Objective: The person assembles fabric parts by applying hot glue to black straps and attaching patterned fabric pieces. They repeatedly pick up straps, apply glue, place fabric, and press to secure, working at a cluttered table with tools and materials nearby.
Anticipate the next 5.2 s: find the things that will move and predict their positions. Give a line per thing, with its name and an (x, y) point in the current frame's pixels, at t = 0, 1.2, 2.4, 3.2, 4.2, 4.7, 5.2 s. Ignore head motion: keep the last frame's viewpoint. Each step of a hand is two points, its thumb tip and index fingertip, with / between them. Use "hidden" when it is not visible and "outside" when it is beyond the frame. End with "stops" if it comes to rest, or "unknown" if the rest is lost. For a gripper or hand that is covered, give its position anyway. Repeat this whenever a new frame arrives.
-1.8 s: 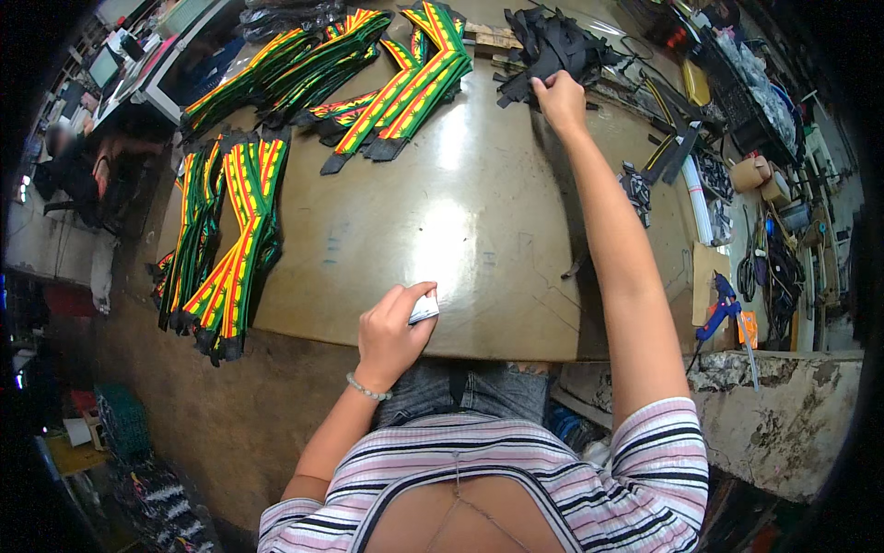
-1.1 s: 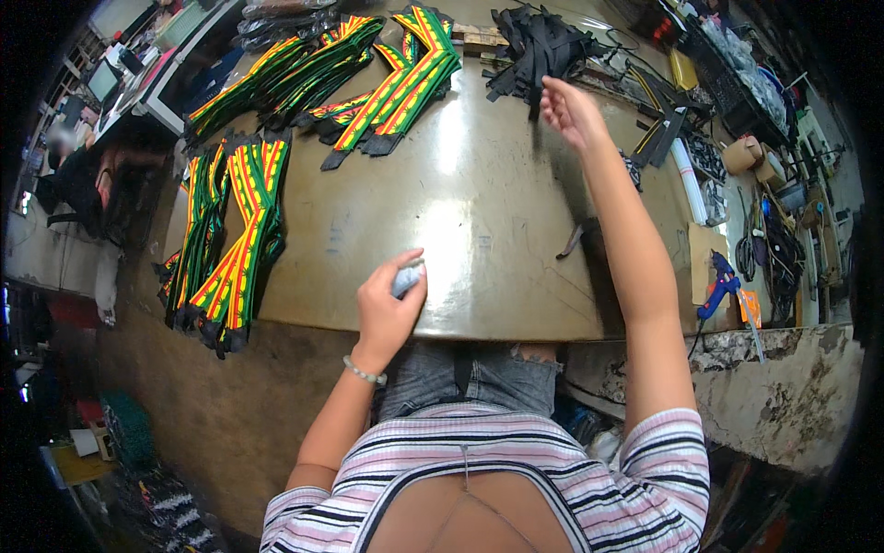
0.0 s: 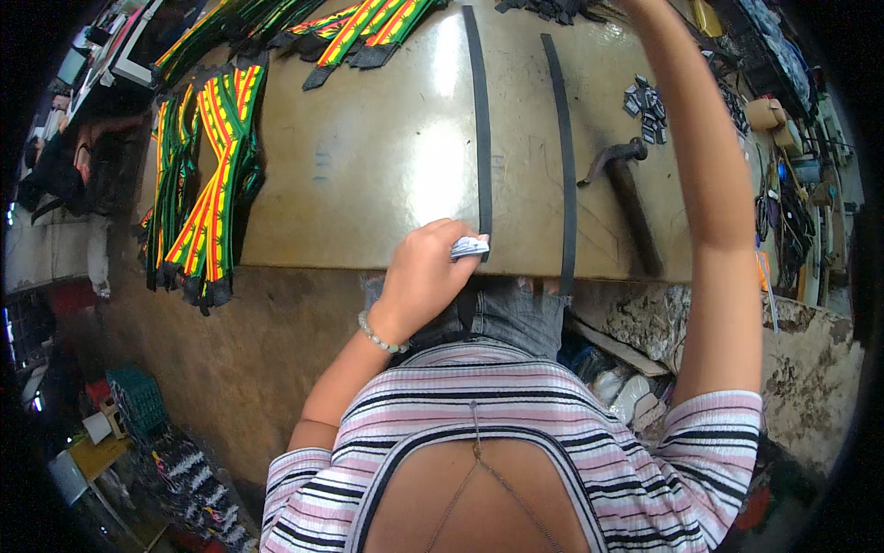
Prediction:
stack of white labels: (470, 247) (463, 287) (465, 285) outside (440, 147) (451, 157) (476, 167)
black strap: (482, 138) (489, 158) (489, 154) (486, 177) stops
black strap: (566, 152) (566, 152) (566, 152) (562, 130) (557, 137) stops
blue hot glue gun: hidden (749, 183) (610, 103) (746, 222) stops
green, yellow and red V-shaped fabric piece: hidden hidden hidden outside (488, 147) (487, 155) (492, 157)
left hand: (487, 247)/(474, 240) (475, 282)/(480, 259) (480, 283)/(480, 261) outside/(356, 0) (473, 147)/(432, 152) (471, 158)/(441, 151) (469, 172)/(484, 155)
right hand: outside (739, 176)/(741, 184) (605, 129)/(616, 104) (559, 210)/(566, 192) (507, 150)/(510, 138) (502, 169)/(500, 151) (734, 221)/(741, 246)

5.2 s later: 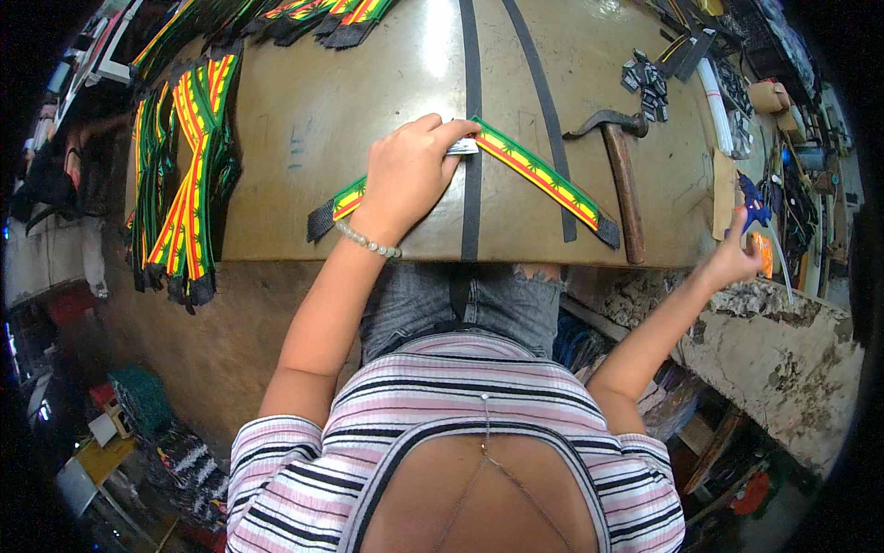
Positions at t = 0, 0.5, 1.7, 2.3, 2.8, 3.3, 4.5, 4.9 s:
stack of white labels: (463, 147) (446, 135) (445, 134) (440, 178) (445, 181) (445, 210) (441, 219) (445, 192)
black strap: (472, 159) (472, 159) (472, 156) (471, 180) (471, 188) (472, 209) (472, 212) (473, 164)
blue hot glue gun: (753, 205) (650, 105) (554, 175) (744, 219) stops
green, yellow and red V-shaped fabric piece: (479, 135) (473, 134) (474, 132) (471, 165) (473, 170) (473, 191) stops
small black tag: hidden hidden hidden hidden (648, 73) (487, 196) stops
left hand: (455, 152)/(471, 133) (455, 141)/(451, 127) (455, 140)/(453, 126) (451, 171)/(446, 159) (453, 184)/(450, 167) (450, 211)/(455, 188) (450, 223)/(453, 206) (473, 202)/(453, 179)
right hand: (739, 206)/(745, 232) (653, 135)/(660, 111) (550, 201)/(557, 166) (699, 143)/(695, 141) (646, 77)/(651, 76) (494, 203)/(498, 188) (487, 198)/(488, 180) (485, 207)/(484, 171)

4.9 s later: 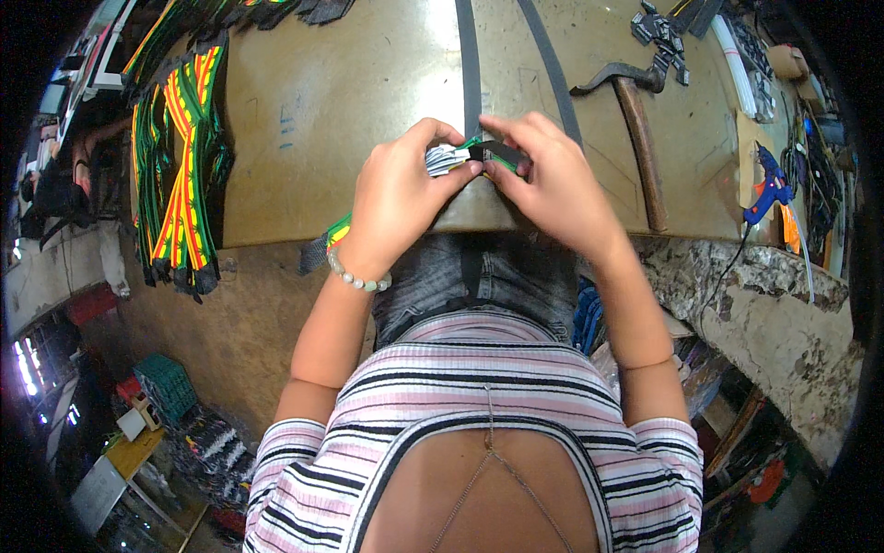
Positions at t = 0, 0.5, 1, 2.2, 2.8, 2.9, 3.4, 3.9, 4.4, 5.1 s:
stack of white labels: (445, 159) (448, 163) (455, 174) (478, 164) (423, 199) (424, 200) (451, 203) (444, 188) (438, 142) (463, 150)
black strap: (472, 127) (472, 117) (471, 114) (471, 87) (476, 99) (476, 99) (490, 86) (510, 91) (455, 135) (479, 164)
wooden-handled hammer: (642, 138) (642, 138) (642, 138) (634, 116) (552, 173) (546, 181) (683, 134) (688, 144) stops
green, yellow and red V-shaped fabric piece: (475, 149) (479, 161) (481, 166) (489, 162) (479, 163) (478, 164) (500, 155) (486, 147) (464, 132) (476, 133)
small black tag: (488, 155) (487, 157) (487, 156) (489, 154) (496, 165) (496, 165) (514, 146) hidden hidden hidden
left hand: (475, 167)/(452, 144) (473, 171)/(445, 153) (472, 175)/(477, 138) (481, 176)/(479, 142) (428, 194)/(426, 175) (435, 193)/(429, 172) (455, 198)/(447, 176) (467, 185)/(454, 160) (457, 151)/(441, 128) (457, 155)/(468, 129)
right hand: (489, 172)/(485, 133) (463, 120)/(474, 108) (522, 185)/(496, 161) (621, 129)/(638, 112) (523, 210)/(545, 184) (516, 210)/(533, 191) (665, 141)/(678, 118) (487, 156)/(492, 159) (488, 151)/(451, 89) (503, 204)/(485, 186)

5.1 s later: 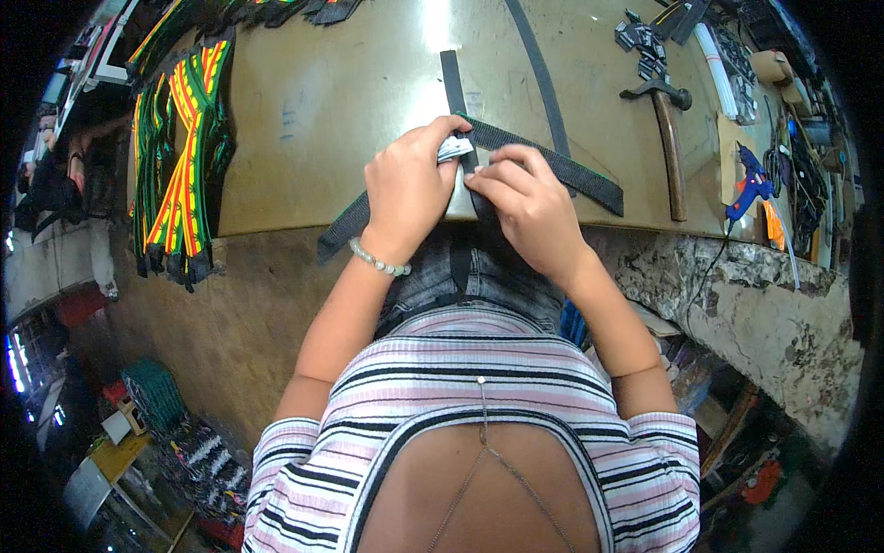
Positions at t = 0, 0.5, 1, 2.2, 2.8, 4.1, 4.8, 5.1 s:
stack of white labels: (454, 147) (441, 152) (432, 161) (443, 160) (417, 157) (417, 175) (445, 134) (446, 135)
blue hot glue gun: (751, 184) (751, 184) (764, 164) (541, 151) (753, 181) stops
single white label: hidden hidden hidden hidden hidden (480, 169) (472, 125) (473, 126)
left hand: (448, 151)/(459, 127) (434, 152)/(455, 123) (436, 158)/(446, 129) (449, 156)/(451, 135) (394, 122)/(421, 93) (474, 177)/(469, 164) (465, 131)/(442, 128) (467, 133)/(442, 129)
right hand: (492, 197)/(474, 179) (488, 279)/(477, 261) (741, 148)/(754, 161) (543, 174)/(558, 151) (733, 175)/(741, 200) (492, 177)/(483, 167) (475, 122)/(493, 128) (475, 122)/(494, 129)

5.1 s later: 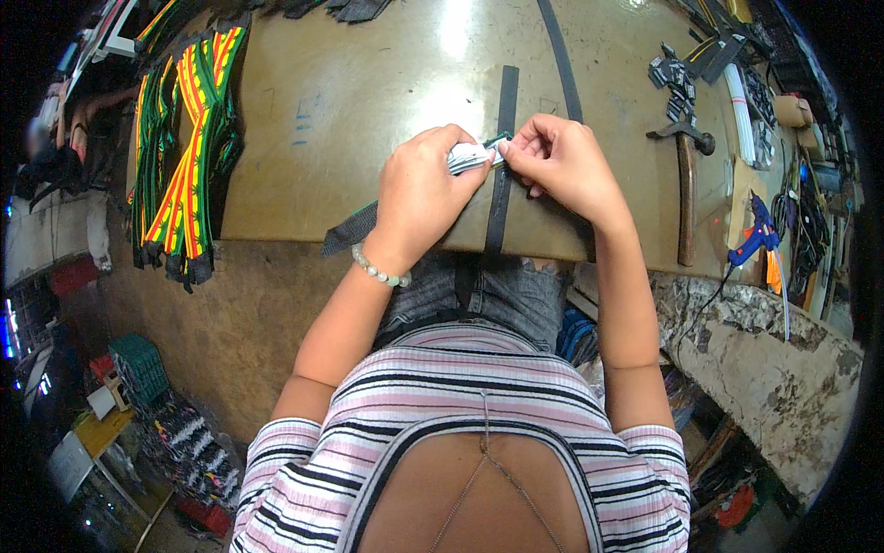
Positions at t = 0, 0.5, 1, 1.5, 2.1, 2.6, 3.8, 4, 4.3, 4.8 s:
stack of white labels: (468, 158) (465, 165) (469, 184) (470, 188) (493, 187) (445, 156) (476, 220) (479, 221) (478, 212) (485, 233)
black strap: (501, 177) (501, 177) (514, 205) (520, 188) (513, 108) (513, 108) (762, 18) (726, 56) hidden hidden
black strap: (572, 100) (572, 100) (572, 100) (572, 100) (572, 100) (572, 100) (572, 100) (572, 100) (571, 101) (543, 117)
wooden-handled hammer: (687, 187) (687, 187) (687, 187) (687, 187) (683, 169) (555, 192) (679, 192) stops
green, yellow and red V-shaped fabric piece: (504, 144) (506, 163) (507, 173) (511, 172) (507, 176) (505, 175) hidden (747, 54) (720, 56) (720, 56)
single white label: (497, 152) (497, 164) (497, 175) (494, 183) (489, 178) (484, 174) hidden hidden hidden hidden
left hand: (490, 159)/(465, 151) (487, 171)/(470, 157) (482, 190)/(482, 173) (490, 189)/(484, 176) (501, 187)/(505, 158) (457, 148)/(463, 137) (490, 202)/(482, 151) (488, 197)/(492, 159) (499, 203)/(501, 178) (521, 237)/(512, 228)
right hand: (499, 147)/(517, 156) (514, 212)/(532, 182) (532, 193)/(515, 178) (509, 159)/(509, 151) (673, 139)/(696, 137) (556, 211)/(570, 217) unknown

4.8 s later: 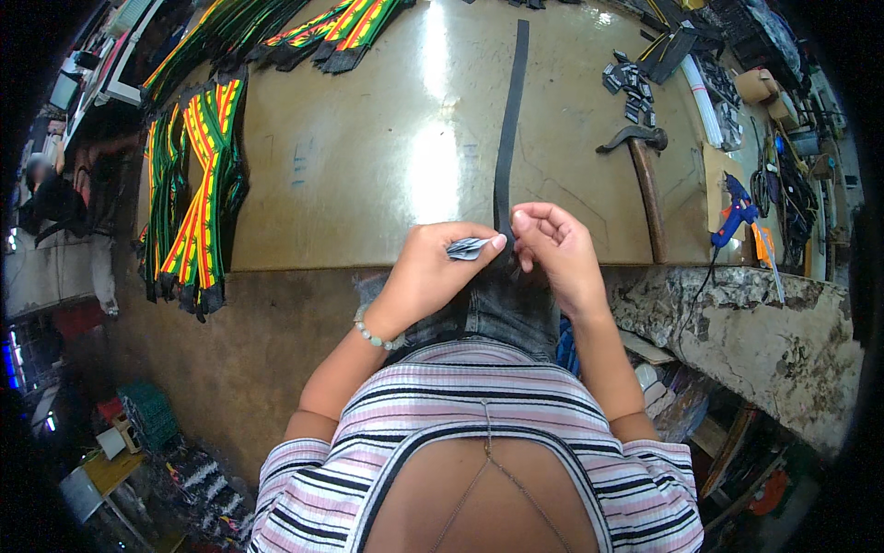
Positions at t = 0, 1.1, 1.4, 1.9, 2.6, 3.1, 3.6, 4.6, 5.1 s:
stack of white labels: (467, 249) (467, 274) (470, 275) (470, 275) (470, 275) (467, 274) outside (386, 104) (386, 271)
black strap: (507, 138) (483, 137) (484, 137) (487, 135) (490, 137) (490, 134) (481, 126) (481, 126) (439, 146)
blue hot glue gun: (736, 212) (736, 212) (739, 208) (576, 130) (540, 124) (581, 103) (747, 202) (744, 213) (744, 213)
green, yellow and red V-shaped fabric piece: hidden hidden hidden hidden hidden hidden outside (502, 92) (459, 88)
left hand: (499, 248)/(491, 242) (488, 272)/(484, 244) (489, 274)/(486, 247) (489, 275)/(485, 248) (489, 274)/(486, 247) (492, 278)/(488, 239) outside (448, 103)/(407, 87) (418, 267)/(412, 239)
right hand: (512, 222)/(507, 219) (563, 61)/(568, 52) (731, 216)/(737, 225) (589, 147)/(602, 124) (546, 137)/(563, 115) (614, 133)/(614, 101) (735, 217)/(734, 242) (548, 104)/(526, 71) (489, 92)/(478, 73)

